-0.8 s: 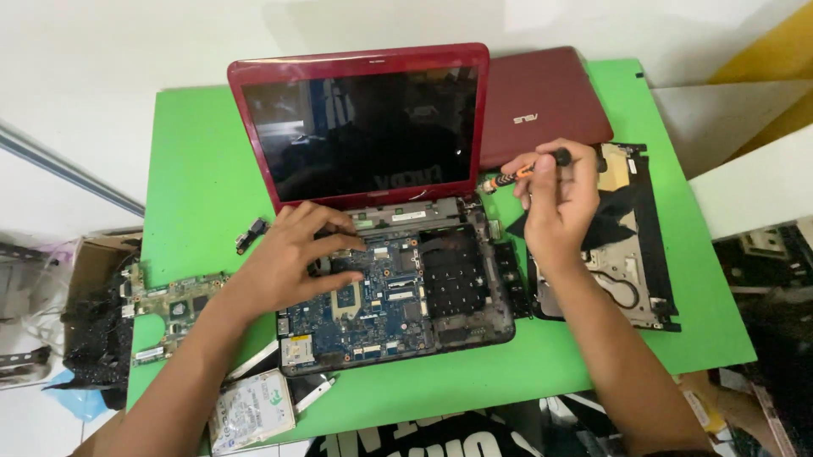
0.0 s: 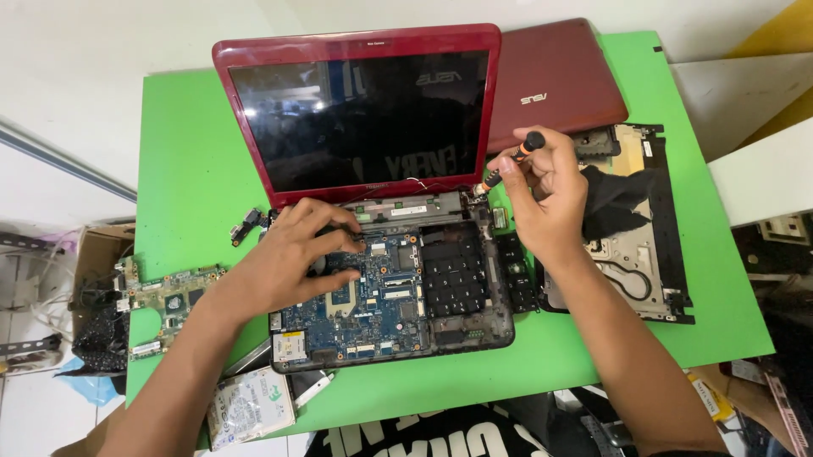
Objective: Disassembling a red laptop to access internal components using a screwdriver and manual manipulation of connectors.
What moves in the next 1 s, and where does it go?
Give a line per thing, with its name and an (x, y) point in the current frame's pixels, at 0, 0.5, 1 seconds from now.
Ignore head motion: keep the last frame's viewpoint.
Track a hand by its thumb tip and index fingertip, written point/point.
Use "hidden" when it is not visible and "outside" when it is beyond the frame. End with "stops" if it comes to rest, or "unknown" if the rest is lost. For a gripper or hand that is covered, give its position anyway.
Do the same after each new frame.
right hand: (507, 158)/(519, 134) (504, 160)/(515, 139) (480, 167)/(496, 148)

